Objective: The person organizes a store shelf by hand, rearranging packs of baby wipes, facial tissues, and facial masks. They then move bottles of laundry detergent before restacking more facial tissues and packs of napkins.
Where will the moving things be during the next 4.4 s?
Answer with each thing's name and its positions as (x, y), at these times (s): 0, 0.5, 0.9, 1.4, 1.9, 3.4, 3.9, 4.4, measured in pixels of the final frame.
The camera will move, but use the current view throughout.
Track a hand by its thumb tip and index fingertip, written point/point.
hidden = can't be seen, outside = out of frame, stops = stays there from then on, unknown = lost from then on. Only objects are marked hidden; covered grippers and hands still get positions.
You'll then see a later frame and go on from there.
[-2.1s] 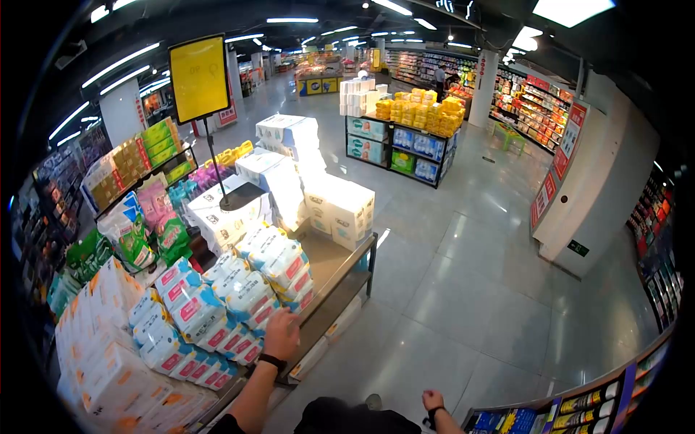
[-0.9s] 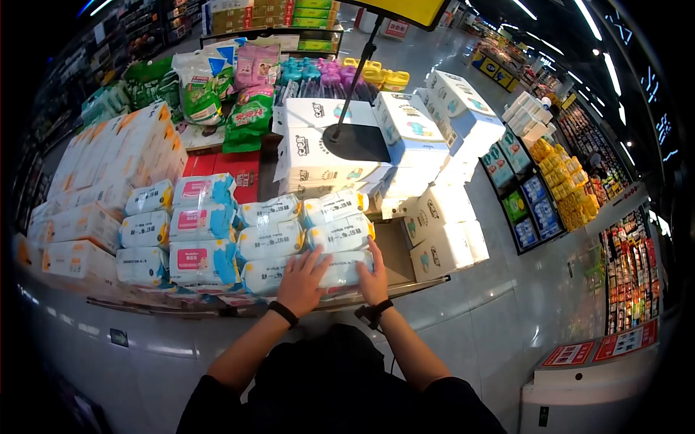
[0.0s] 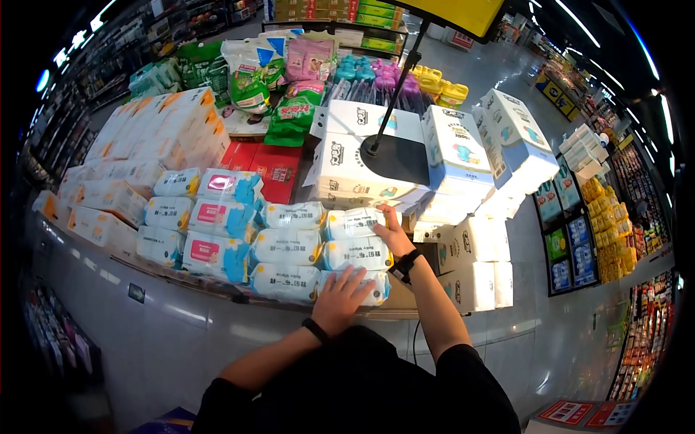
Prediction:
white and blue baby wipes pack: (356, 288) (363, 282) (365, 285) (367, 290) (356, 283) (339, 292) stops
left hand: (357, 302)/(372, 282) (359, 300)/(373, 280) (358, 306)/(370, 283) (366, 312)/(371, 279) (353, 308)/(360, 266) (233, 280)/(215, 246) (232, 283)/(223, 255) (320, 304)/(321, 278)
right hand: (373, 226)/(377, 208) (376, 219)/(376, 205) (376, 229)/(380, 211) (386, 259)/(395, 234) (368, 283)/(378, 259) (326, 305)/(325, 276) (334, 306)/(338, 279) (345, 306)/(375, 276)

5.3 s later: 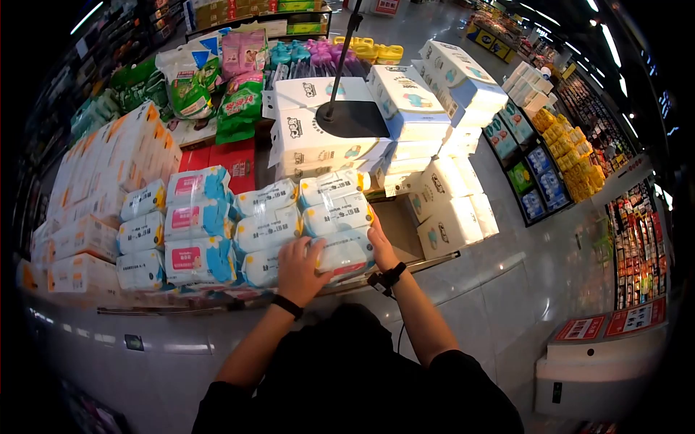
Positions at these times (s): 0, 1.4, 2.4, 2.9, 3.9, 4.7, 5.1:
left hand: (331, 274)/(322, 243) (329, 275)/(322, 241) (313, 284)/(309, 253) (292, 296)/(289, 266) (213, 298)/(188, 272) (196, 402)/(196, 393) (153, 404)/(147, 393)
right hand: (367, 227)/(367, 206) (366, 228)/(355, 218) (369, 203)/(347, 210) (331, 275)/(332, 238) (331, 328)/(333, 302) (250, 369)/(246, 357) (126, 360)/(110, 332)

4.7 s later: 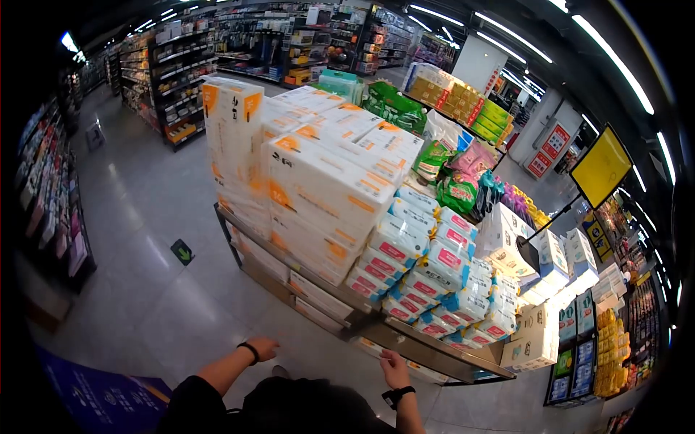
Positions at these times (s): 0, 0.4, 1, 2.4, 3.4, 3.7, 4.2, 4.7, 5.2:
white and orange tissue multipack with handle: (236, 141) (236, 141) (236, 141) (236, 141) (236, 141) (237, 132) (256, 137) (245, 135) (242, 135)
left hand: (275, 354)/(278, 347) (228, 318)/(228, 306) (276, 187)/(265, 161) (276, 178)/(277, 169) (210, 145)/(207, 137) (215, 138)/(215, 129) (226, 146)/(225, 136) (221, 142)/(222, 133) (221, 150)/(223, 141)
right hand: (381, 360)/(383, 351) (356, 275)/(370, 245) (357, 204)/(393, 191) (363, 205)/(394, 206) (259, 144)/(277, 130) (235, 125)/(267, 107) (244, 123)/(271, 110) (242, 139)/(266, 121) (228, 155)/(248, 132)

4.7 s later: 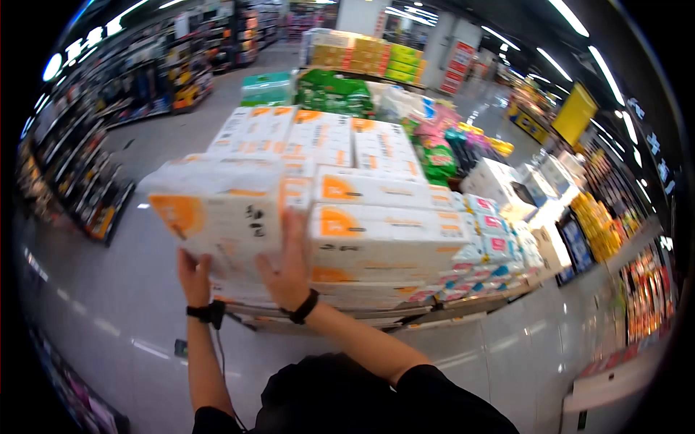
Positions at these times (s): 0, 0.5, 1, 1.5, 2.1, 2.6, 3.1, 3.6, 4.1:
left hand: (204, 254)/(193, 240) (206, 262)/(199, 247) (230, 302)/(233, 304) (416, 339)/(410, 335) (514, 408)/(509, 407) (533, 363)/(529, 362) (554, 324)/(550, 324) (552, 299)/(547, 286) (557, 272)/(551, 256)
right hand: (263, 254)/(289, 212) (267, 291)/(281, 247) (345, 321)/(359, 327) (501, 373)/(496, 386) (525, 411)/(524, 410) (547, 369)/(547, 368) (567, 343)/(567, 342) (582, 316)/(581, 313) (573, 271)/(575, 255)

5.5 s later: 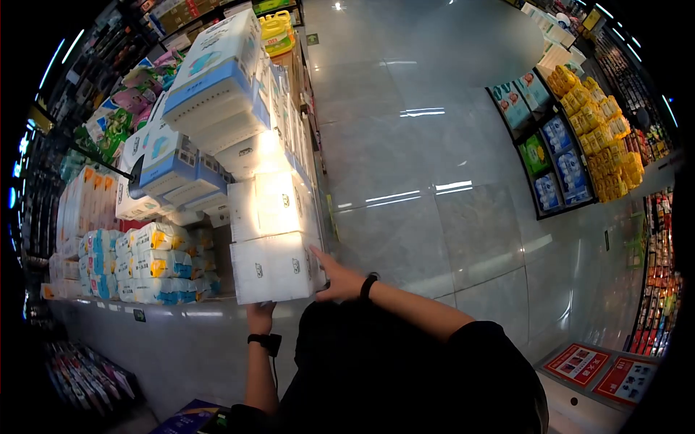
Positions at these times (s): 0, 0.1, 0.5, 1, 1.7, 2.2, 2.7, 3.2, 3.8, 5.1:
white napkin multipack: (275, 267) (273, 266) (272, 269) (272, 273) (273, 284) hidden hidden hidden hidden hidden
left hand: (275, 300)/(266, 286) (276, 296)/(268, 283) (282, 294)/(273, 282) (284, 296)/(279, 285) (288, 290)/(289, 282) (348, 210)/(348, 219) (341, 122)/(340, 123) (304, 80)/(296, 80) (289, 83)/(276, 103) (283, 84)/(274, 104)
right hand: (316, 299)/(314, 246) (310, 299)/(313, 244) (311, 290)/(322, 247) (324, 282)/(325, 252) (390, 192)/(385, 189) (421, 140)/(418, 142) (423, 96)/(422, 97) (351, 62)/(348, 64) (274, 64)/(262, 60) (269, 73)/(256, 71)

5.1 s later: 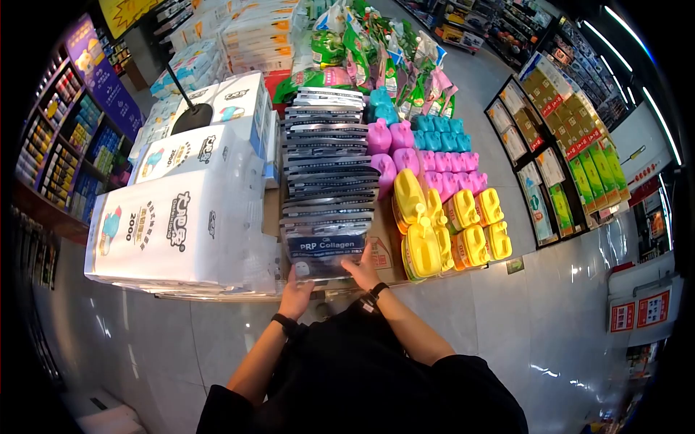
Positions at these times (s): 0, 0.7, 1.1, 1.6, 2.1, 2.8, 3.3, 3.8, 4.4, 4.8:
left hand: (312, 282)/(296, 267) (311, 287)/(295, 268) (312, 288)/(299, 274) (319, 287)/(307, 262) (329, 274)/(324, 244) (402, 282)/(397, 246) (419, 248)/(416, 254) (421, 252)/(420, 249) (404, 224)/(401, 218) (398, 222)/(403, 222)
right hand: (343, 259)/(365, 234) (372, 214)/(373, 204) (371, 200)/(365, 192) (364, 211)/(369, 198) (352, 245)/(374, 224) (452, 269)/(458, 258) (440, 260)/(433, 253) (432, 254)/(419, 252) (433, 235)/(423, 229) (428, 210)/(414, 209)

